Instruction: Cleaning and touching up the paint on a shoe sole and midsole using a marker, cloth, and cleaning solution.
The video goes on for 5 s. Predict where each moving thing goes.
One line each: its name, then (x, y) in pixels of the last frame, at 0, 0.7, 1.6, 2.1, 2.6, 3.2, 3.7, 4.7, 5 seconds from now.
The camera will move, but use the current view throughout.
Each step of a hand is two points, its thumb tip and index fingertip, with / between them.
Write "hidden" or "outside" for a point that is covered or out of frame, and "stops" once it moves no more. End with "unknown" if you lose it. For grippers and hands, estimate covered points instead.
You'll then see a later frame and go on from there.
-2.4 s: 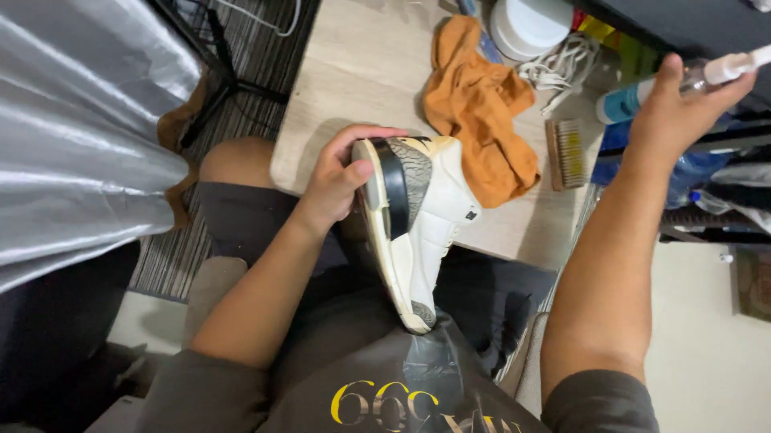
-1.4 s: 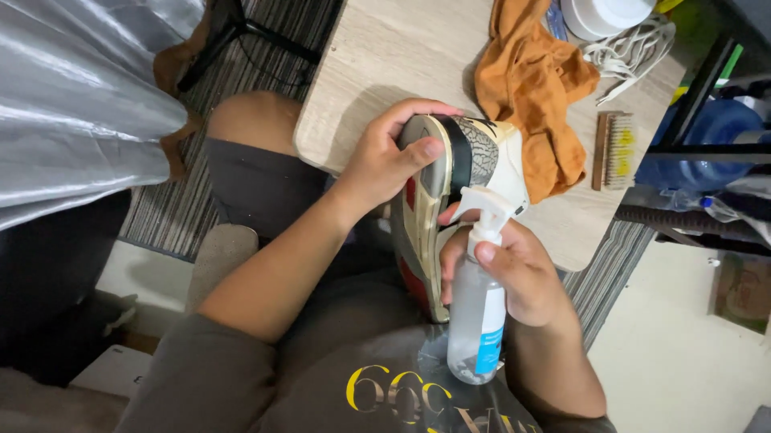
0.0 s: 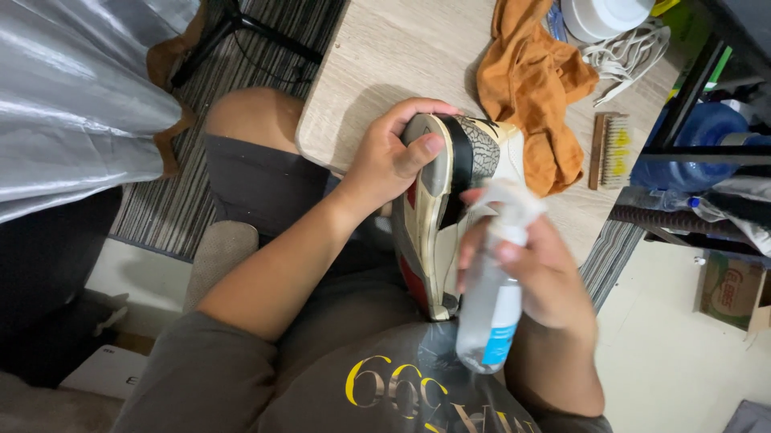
white sneaker: (448, 202) (464, 209) (467, 202) (465, 206) (466, 199) (454, 191) (457, 191) (468, 200) (466, 202)
spray bottle with blue label: (494, 286) (735, 99) (720, 77) stops
blue toothbrush: (555, 20) (555, 20) (555, 20) (555, 18) (667, 35) (449, 206) (445, 197) (608, 42) (648, 40)
right hand: (495, 246)/(464, 201) outside (609, 138)/(611, 135) (557, 40)/(564, 23) (674, 62)/(635, 31) (452, 256)/(459, 219) (445, 243)/(453, 207) (592, 66)/(610, 39) (637, 51)/(653, 18)

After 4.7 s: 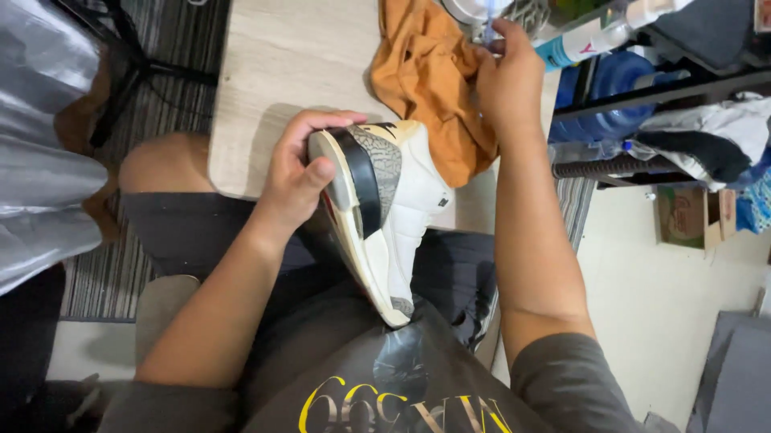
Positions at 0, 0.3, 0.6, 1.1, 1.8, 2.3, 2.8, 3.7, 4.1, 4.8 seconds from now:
white sneaker: (381, 209) (380, 212) (383, 212) (379, 215) (381, 217) (383, 214) (375, 217) (380, 228) (388, 271) (411, 222)
blue toothbrush: (488, 26) (519, 18) outside outside (364, 41) stops
wooden scrub brush: (523, 121) (523, 121) (523, 121) (523, 121) (523, 121) (523, 121) (549, 222) (329, 225) (345, 220) (565, 141)
left hand: (328, 167)/(348, 124) (329, 165)/(348, 126) (332, 163)/(349, 123) (330, 162)/(345, 125) (331, 164)/(348, 126) (332, 158)/(350, 121) (338, 160)/(350, 128) (343, 140)/(354, 132) (384, 132)/(387, 136) (412, 244)/(340, 153)
right hand: (483, 49)/(492, 21) (517, 29)/outside (465, 39)/(465, 6) (389, 30)/(385, 18) (432, 55)/(451, 59) (508, 142)/(558, 107) (554, 247)/(621, 185) (332, 309)/(311, 189) (333, 260)/(361, 194) (588, 167)/(536, 127)

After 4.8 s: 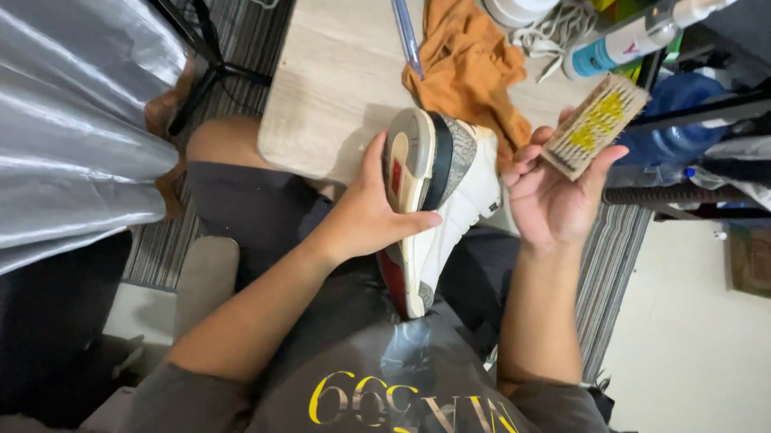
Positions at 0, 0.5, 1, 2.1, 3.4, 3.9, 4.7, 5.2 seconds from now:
white sneaker: (436, 202) (390, 290) (412, 284) (408, 251) stops
wooden scrub brush: (595, 125) (509, 152) (466, 170) (457, 134) (447, 141) (444, 141) (448, 124) (442, 140)
left hand: (434, 220)/(377, 134) (431, 230)/(417, 181) (451, 213)/(456, 191) (432, 192)/(413, 156) (421, 196)/(428, 159) (422, 193)/(427, 156) (419, 198)/(416, 156) (421, 195)/(429, 164)
right hand: (620, 154)/(568, 114) (513, 167)/(512, 118) (474, 202)/(469, 132) (442, 151)/(438, 114) (438, 165)/(424, 127) (434, 165)/(417, 130) (435, 148)/(424, 112) (432, 165)/(416, 130)

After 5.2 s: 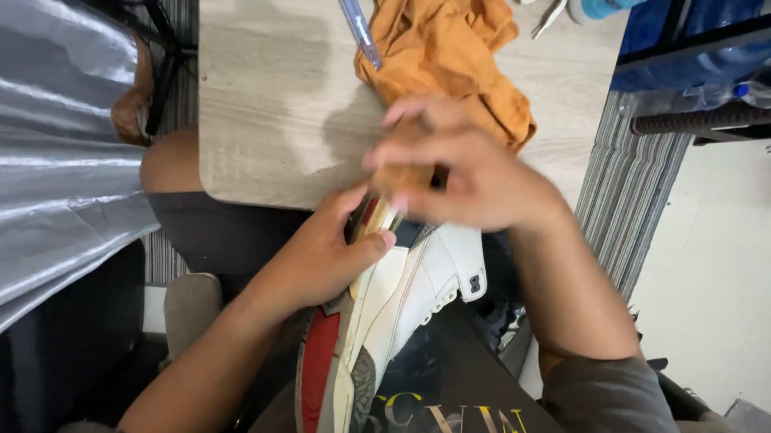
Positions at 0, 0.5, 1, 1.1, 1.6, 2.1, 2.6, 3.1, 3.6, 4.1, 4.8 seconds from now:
wooden scrub brush: (405, 166) (422, 176) (420, 135) (415, 158) (400, 172) (406, 146) (407, 134) (422, 121) (438, 132) (421, 153) (433, 141)
left hand: (389, 232)/(400, 181) (390, 230)/(382, 171) (386, 229)/(381, 167) (387, 232)/(378, 171) (387, 234)/(404, 186) (388, 231)/(403, 184) (390, 226)/(395, 172) (388, 227)/(391, 169) (386, 230)/(385, 172) (385, 227)/(392, 172) (386, 230)/(382, 171)
right hand: (393, 206)/(367, 167) (410, 222)/(390, 164) (408, 174)/(390, 133) (407, 195)/(382, 158) (401, 221)/(369, 172) (392, 192)/(369, 157) (386, 179)/(368, 148) (400, 165)/(387, 131) (403, 174)/(384, 150) (402, 199)/(380, 171) (403, 175)/(385, 143)

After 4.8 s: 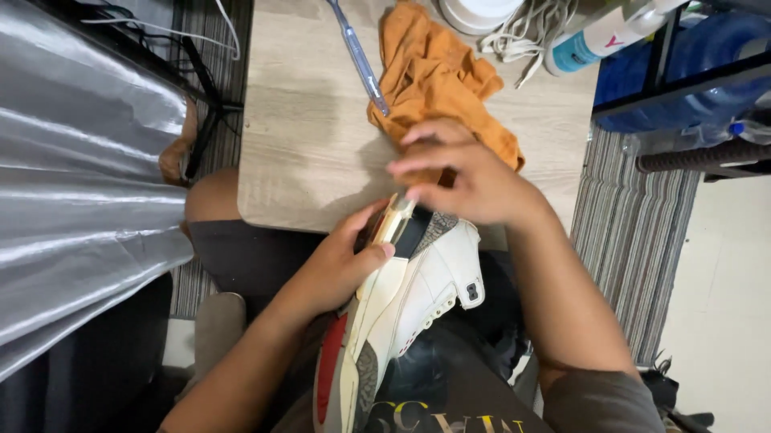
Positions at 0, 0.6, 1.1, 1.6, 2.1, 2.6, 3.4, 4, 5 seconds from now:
white sneaker: (393, 301) (394, 301) (387, 299) (365, 255) (349, 245) (364, 244) (365, 230) (360, 249) (376, 196)
wooden scrub brush: (424, 166) (399, 187) (448, 153) (567, 132) (569, 142) (568, 151) stops
orange cloth: (441, 87) (441, 87) (441, 87) (441, 87) (441, 87) (446, 107) (436, 187) (390, 126) (369, 77)
left hand: (391, 245)/(390, 199) (391, 243)/(394, 211) (388, 246)/(382, 196) (330, 220)/(301, 164) (311, 209)/(286, 165) (329, 215)/(299, 157) (372, 172)/(334, 130) (358, 151)/(363, 89) (345, 41)/(335, 76)
right hand: (405, 198)/(390, 172) (385, 226)/(370, 199) (428, 168)/(430, 116) (579, 148)/(577, 109) (581, 160)/(588, 134) (479, 136)/(472, 115) (486, 170)/(470, 151) (349, 168)/(332, 153) (324, 274)/(321, 273)

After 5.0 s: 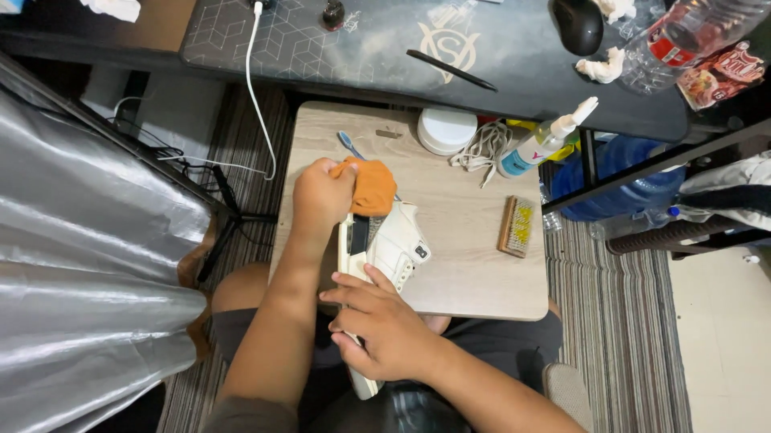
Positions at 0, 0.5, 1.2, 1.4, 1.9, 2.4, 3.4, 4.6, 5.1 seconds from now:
white sneaker: (378, 267) (374, 272) (362, 309) stops
orange cloth: (369, 186) (340, 186) (338, 245) (350, 228) (342, 243) (357, 248) (432, 273) (456, 264) (423, 339)
left hand: (350, 165)/(343, 188) (323, 178)/(327, 188) (309, 214)/(319, 200) (319, 203)/(328, 189) (268, 178)/(352, 183) (356, 243)/(342, 236) (422, 263)/(412, 196) (293, 208)/(333, 176) (436, 293)/(458, 281)
right hand: (339, 335)/(336, 335) (337, 331)/(336, 331) (348, 257)/(339, 259) (358, 237)/(358, 243) (355, 244)/(352, 256) (427, 218)/(430, 211) (493, 304)/(449, 256) (591, 219)/(614, 216) (429, 279)/(449, 290)

